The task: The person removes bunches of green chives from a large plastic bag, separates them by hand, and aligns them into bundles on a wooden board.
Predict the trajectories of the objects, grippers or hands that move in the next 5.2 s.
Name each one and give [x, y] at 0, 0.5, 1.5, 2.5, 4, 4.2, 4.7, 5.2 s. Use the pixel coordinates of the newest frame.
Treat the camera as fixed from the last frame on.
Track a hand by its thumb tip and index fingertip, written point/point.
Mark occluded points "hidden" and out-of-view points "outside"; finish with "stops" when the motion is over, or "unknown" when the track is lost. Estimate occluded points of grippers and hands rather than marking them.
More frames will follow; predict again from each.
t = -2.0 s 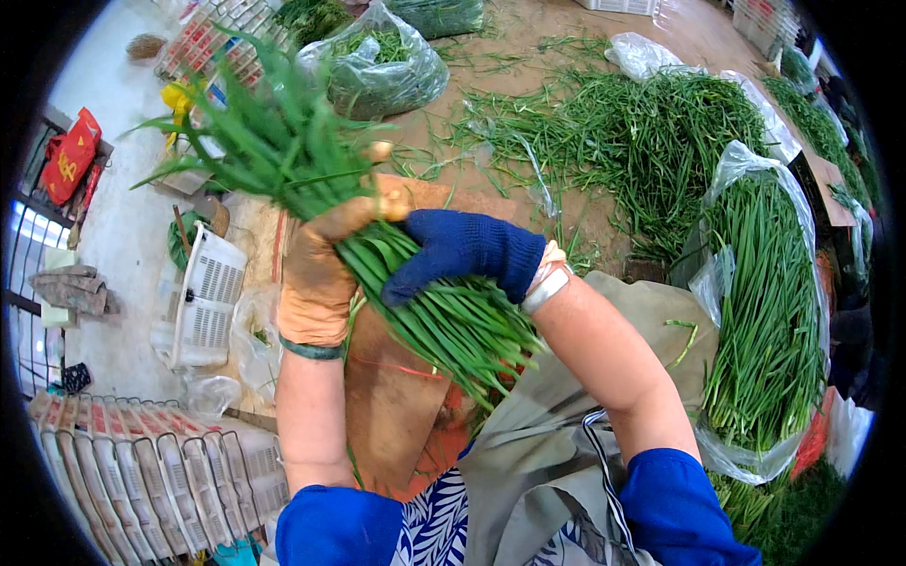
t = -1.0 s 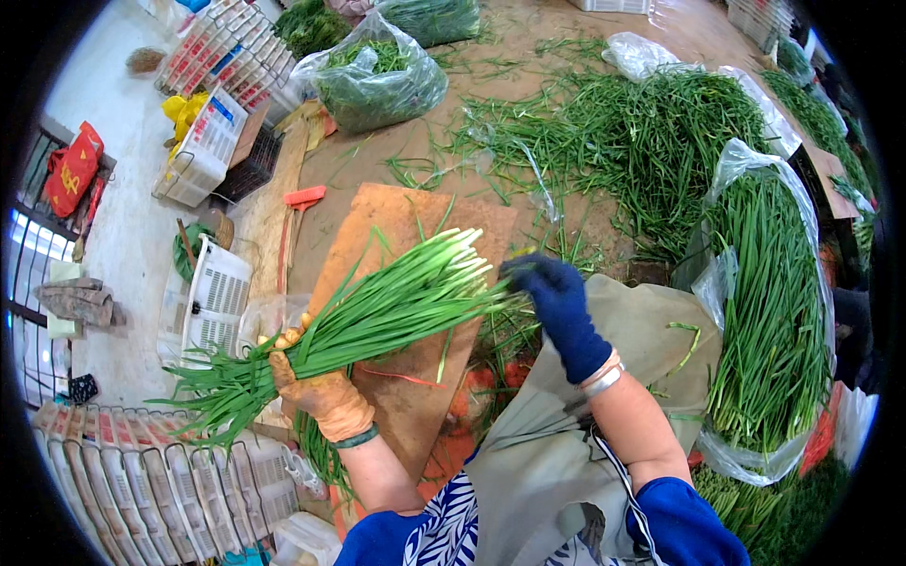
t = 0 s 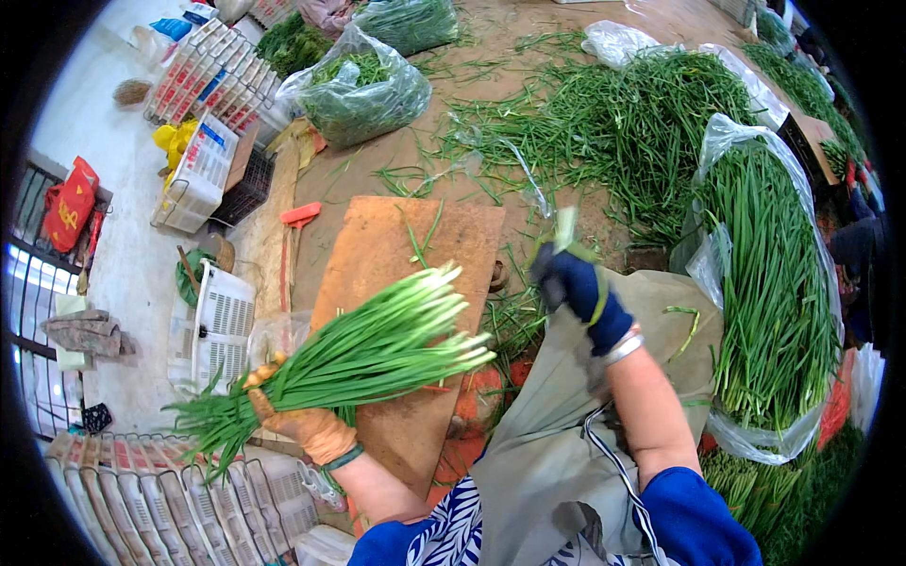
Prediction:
bunch of green chives: [340, 361] [333, 338] [339, 340] [318, 339] [251, 324] [262, 298] [503, 241] [524, 241]
left hand: [254, 388]/[256, 376] [248, 381]/[251, 378] [244, 378]/[248, 378] [225, 359]/[227, 356] [206, 309]/[206, 279] [267, 269]/[271, 242] [369, 197]/[363, 151] [486, 342]/[488, 311]
right hand: [552, 256]/[540, 262] [439, 354]/[438, 305] [494, 266]/[491, 254] [466, 372]/[453, 354] [546, 265]/[544, 223] [433, 320]/[408, 205] [529, 248]/[484, 221] [571, 224]/[487, 210]

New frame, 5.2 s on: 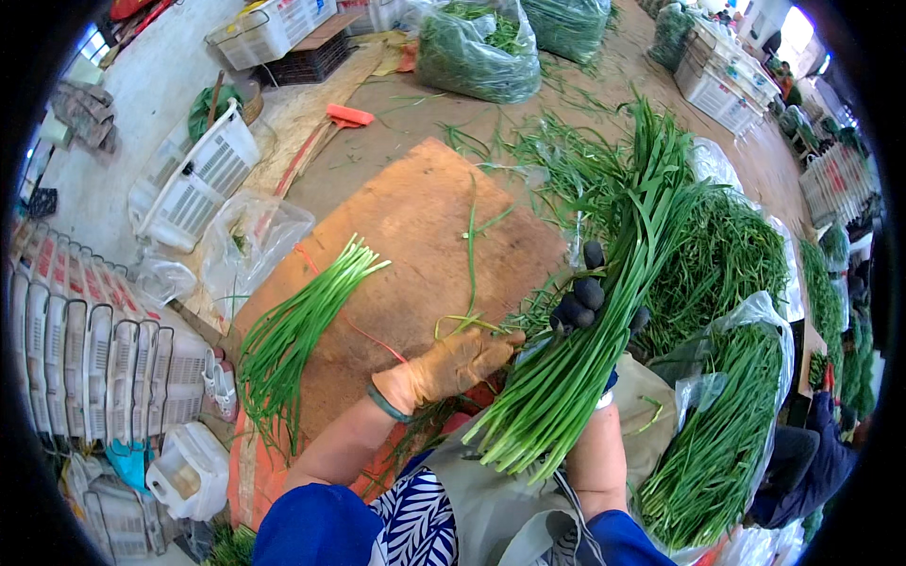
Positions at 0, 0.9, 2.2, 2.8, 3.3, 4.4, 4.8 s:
bunch of green chives: [602, 297] [606, 294] [574, 259] [621, 269] [631, 303] [594, 298] [598, 311]
left hand: [505, 358]/[520, 331] [431, 379]/[438, 346] [553, 303]/[570, 301] [546, 342]/[553, 324] [511, 386]/[516, 321] [561, 194]/[557, 180] [554, 323]/[547, 309]
right hand: [649, 311]/[585, 249] [655, 275]/[603, 226] [591, 321]/[611, 303] [535, 352]/[527, 322] [530, 359]/[520, 336] [539, 383]/[511, 358] [536, 371]/[511, 357]

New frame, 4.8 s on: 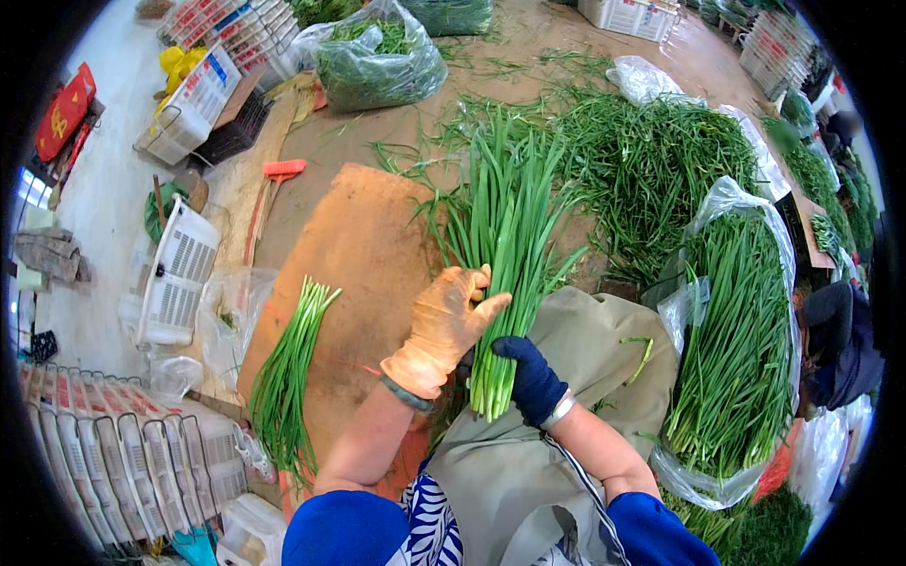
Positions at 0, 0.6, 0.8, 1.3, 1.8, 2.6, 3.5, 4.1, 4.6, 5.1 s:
bunch of green chives: [507, 269] [553, 273] [549, 253] [451, 275] [292, 419] [306, 340] [318, 311] stops
left hand: [495, 293]/[484, 283] [377, 335]/[380, 327] [423, 323]/[415, 288] [488, 332]/[571, 305] [314, 417]/[331, 372] [310, 340]/[300, 314] [652, 365]/[653, 343] [675, 349]/[664, 332] [669, 381]/[653, 393] [664, 386]/[653, 401]
right hand: [500, 345]/[476, 340] [545, 318]/[514, 301] [539, 312]/[507, 296] [516, 366]/[490, 350] [368, 419]/[347, 394] [602, 356]/[593, 335] [674, 442]/[721, 428] [671, 415]/[723, 395] [691, 417]/[735, 393] [675, 419]/[704, 387]

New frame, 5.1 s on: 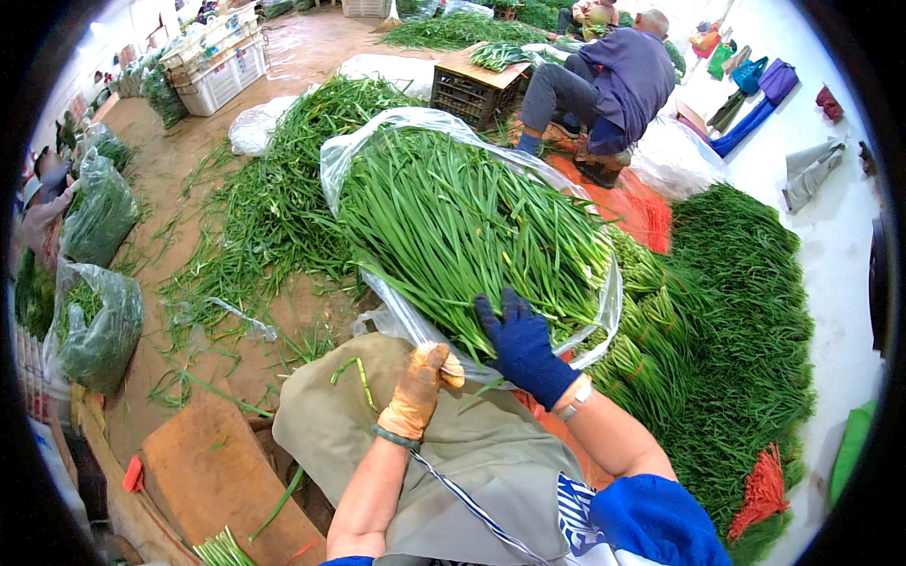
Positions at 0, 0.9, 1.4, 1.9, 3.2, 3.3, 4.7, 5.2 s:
bunch of green chives: hidden [439, 220] [441, 257] [440, 251] [423, 283] [423, 282] [424, 285] [319, 195]
left hand: [446, 346]/[454, 363] [428, 308]/[437, 321] [438, 318]/[403, 325] [417, 303]/[400, 302] [442, 339]/[477, 325] [444, 339]/[480, 325] [420, 345]/[476, 309] [377, 346]/[396, 288]
right hand: [499, 338]/[485, 296] [530, 279]/[503, 212] [511, 301]/[495, 236] [509, 298]/[494, 232] [527, 323]/[558, 279] [525, 323]/[557, 278] [515, 308]/[523, 257] [484, 301]/[454, 232]

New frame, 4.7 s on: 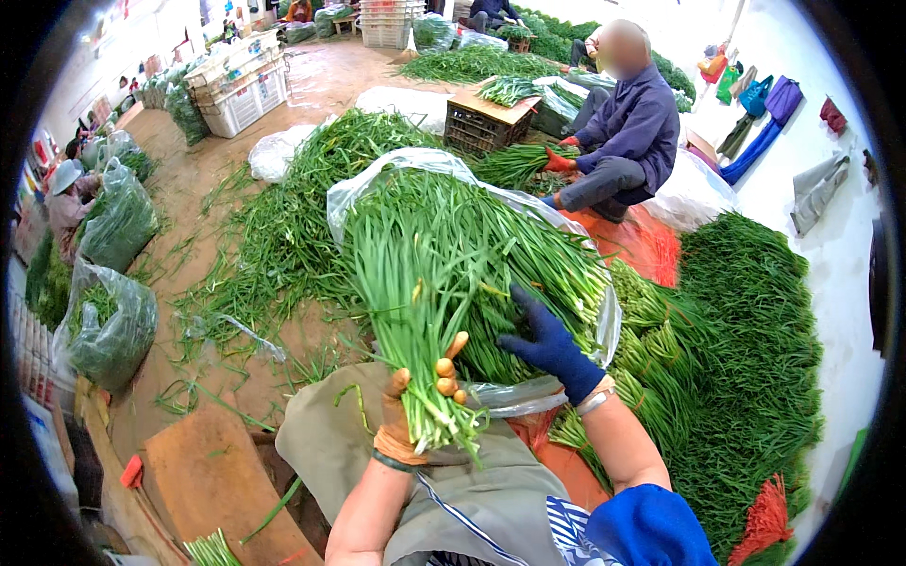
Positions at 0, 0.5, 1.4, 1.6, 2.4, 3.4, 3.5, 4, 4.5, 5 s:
bunch of green chives: [411, 318] [313, 236] [130, 410] [136, 416] [80, 468] [106, 506] [110, 511] [108, 527] [96, 502] [104, 477]
left hand: [404, 373]/[461, 342] [357, 370]/[380, 321] [174, 441]/[130, 402] [155, 413]/[133, 396] unknown
right hand: [502, 342]/[512, 293] [462, 335]/[439, 270] [146, 446]/[124, 414] [167, 454]/[143, 422] [219, 416]/[207, 402] [203, 431]/[200, 435] [226, 410]/[225, 417] [192, 537]/[113, 464] [245, 437]/[240, 448] [173, 438]/[167, 442]

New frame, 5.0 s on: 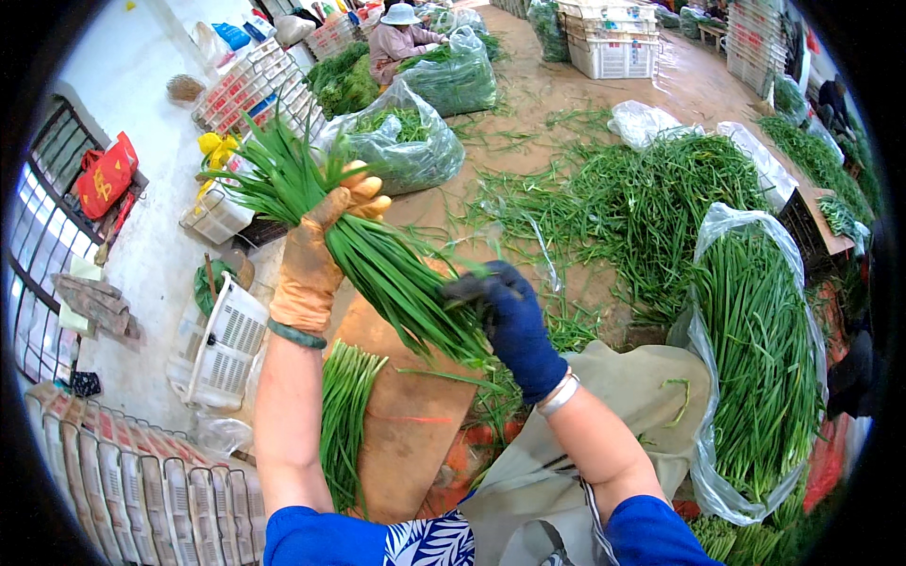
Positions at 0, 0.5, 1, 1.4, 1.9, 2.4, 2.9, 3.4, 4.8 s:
bunch of green chives: [361, 248] [326, 239] [317, 243] [351, 247] [335, 249] [332, 242] [339, 248] [303, 238] [310, 288]
left hand: [339, 191]/[358, 173] [277, 163]/[290, 148] [266, 174]/[277, 159] [311, 171]/[327, 156] [282, 176]/[294, 161] [289, 166]/[305, 150] [306, 172]/[321, 158] [239, 171]/[249, 152] [265, 219]/[281, 201]
right hand: [486, 282]/[472, 278] [501, 326]/[516, 276] [509, 324]/[507, 314] [446, 308]/[446, 298] [490, 311]/[487, 299] [438, 314]/[436, 300] [438, 319]/[443, 306] [454, 352]/[449, 331] [454, 340]/[459, 328]

